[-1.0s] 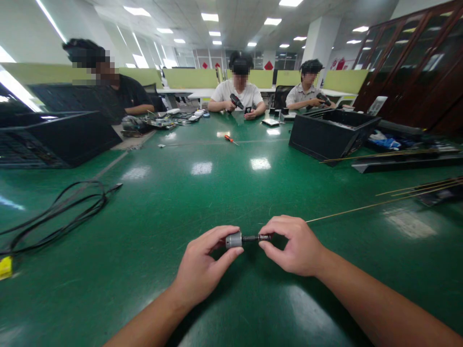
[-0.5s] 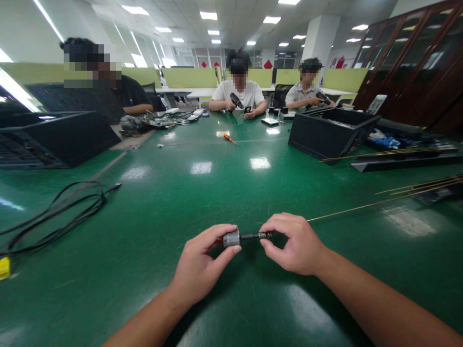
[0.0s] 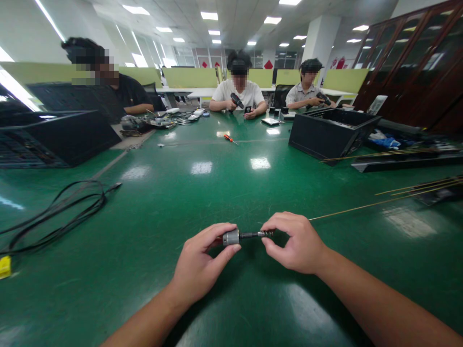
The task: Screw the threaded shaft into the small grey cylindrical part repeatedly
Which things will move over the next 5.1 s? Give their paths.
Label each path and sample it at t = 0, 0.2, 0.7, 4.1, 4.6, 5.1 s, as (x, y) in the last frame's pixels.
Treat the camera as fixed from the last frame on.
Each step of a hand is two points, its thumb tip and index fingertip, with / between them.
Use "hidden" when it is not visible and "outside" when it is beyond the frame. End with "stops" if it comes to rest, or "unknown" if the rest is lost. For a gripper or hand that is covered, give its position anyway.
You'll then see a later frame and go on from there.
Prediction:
small grey cylindrical part: (231, 237) (231, 237) (229, 236) hidden hidden (196, 257)
dark threaded shaft: (257, 235) (258, 234) (258, 232) hidden hidden (202, 246)

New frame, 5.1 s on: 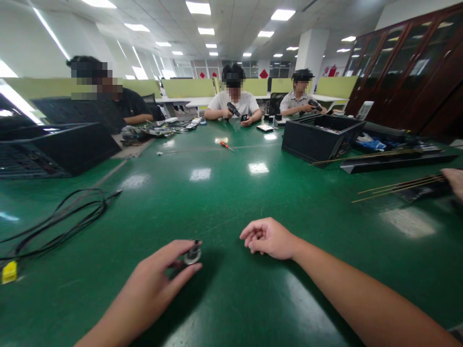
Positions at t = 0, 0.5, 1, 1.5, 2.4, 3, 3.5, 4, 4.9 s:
small grey cylindrical part: (192, 255) (227, 247) stops
dark threaded shaft: (197, 245) (245, 243) stops
left hand: (210, 264)/(210, 241) (233, 253)/(236, 240) stops
right hand: (248, 248)/(241, 239) (245, 253)/(235, 234) (241, 257)/(235, 245) (240, 256)/(235, 247) (241, 253)/(237, 251) stops

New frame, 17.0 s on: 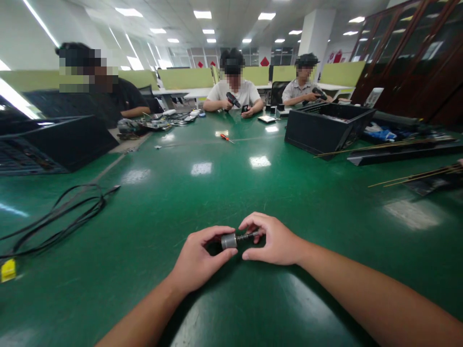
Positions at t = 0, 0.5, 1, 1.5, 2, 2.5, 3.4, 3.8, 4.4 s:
right hand: (243, 262)/(239, 234) (246, 253)/(241, 243) (245, 247)/(241, 244) stops

